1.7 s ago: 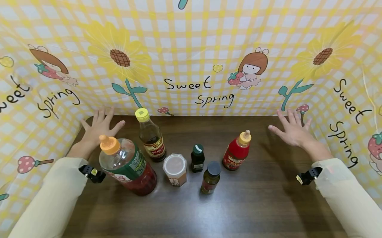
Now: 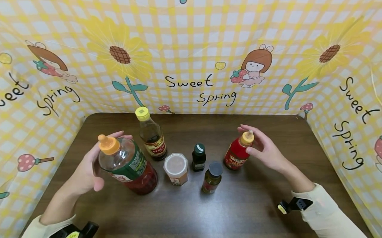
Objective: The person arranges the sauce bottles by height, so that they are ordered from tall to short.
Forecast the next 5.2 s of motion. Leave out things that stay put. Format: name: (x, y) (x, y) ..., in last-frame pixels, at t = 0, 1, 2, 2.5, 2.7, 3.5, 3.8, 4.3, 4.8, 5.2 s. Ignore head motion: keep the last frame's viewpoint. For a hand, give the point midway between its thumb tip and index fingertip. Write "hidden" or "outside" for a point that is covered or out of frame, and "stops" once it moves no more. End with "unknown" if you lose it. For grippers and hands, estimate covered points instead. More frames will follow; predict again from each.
large ketchup bottle with green label and orange cap: (129, 167) hidden (110, 141) (112, 124) (114, 116) (124, 103) (127, 102) stops
right hand: (235, 137) (227, 144) stops

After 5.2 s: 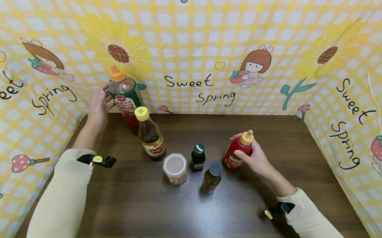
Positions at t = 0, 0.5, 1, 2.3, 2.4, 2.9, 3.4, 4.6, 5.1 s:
dark soy sauce bottle with yellow cap: (152, 137) (152, 137) (152, 137) (152, 136) (153, 136) (154, 134) (157, 128) (167, 111) (170, 110)
left hand: (104, 86) (91, 97) (96, 114) (150, 131) (152, 131) (154, 128) (156, 120) (168, 104) (170, 104)

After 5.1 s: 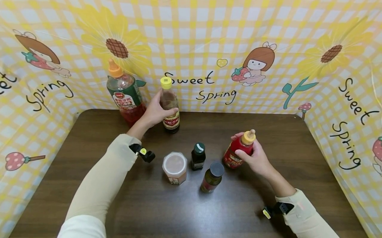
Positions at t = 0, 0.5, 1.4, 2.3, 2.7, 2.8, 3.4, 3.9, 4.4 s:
red squeeze bottle with yellow nozzle: (239, 151) (239, 151) (232, 133) (213, 115) (207, 114) (205, 114) (201, 113) stops
right hand: (228, 143) (228, 143) (220, 125) (200, 106) (195, 104) (194, 104) (189, 102) stops

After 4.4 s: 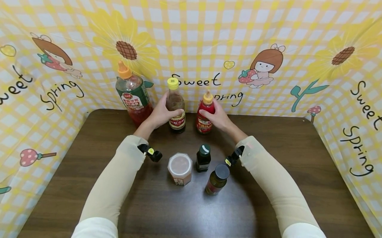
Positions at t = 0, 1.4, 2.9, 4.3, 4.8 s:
right hand: (194, 105) (217, 125) (210, 173) (205, 180) (206, 179)

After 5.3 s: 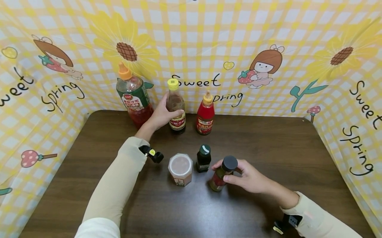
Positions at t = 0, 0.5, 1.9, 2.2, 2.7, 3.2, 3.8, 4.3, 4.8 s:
olive oil bottle with black cap and red label: (223, 175) (233, 156) (234, 125) (234, 121) (232, 119) (232, 116) stops
right hand: (212, 171) (222, 151) (224, 118) (223, 114) (221, 111) (223, 109) stops

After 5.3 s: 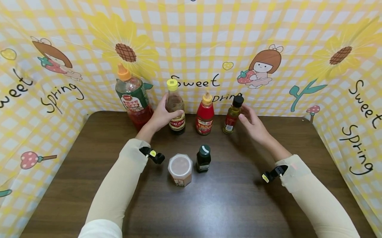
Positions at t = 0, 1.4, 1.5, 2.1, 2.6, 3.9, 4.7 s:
small dark green bottle: (204, 159) (204, 159) (204, 159) (204, 159) (203, 159) (208, 159) (226, 148)
right hand: (234, 110) (212, 137) (209, 138) (197, 148) (192, 154) (196, 155) (216, 143)

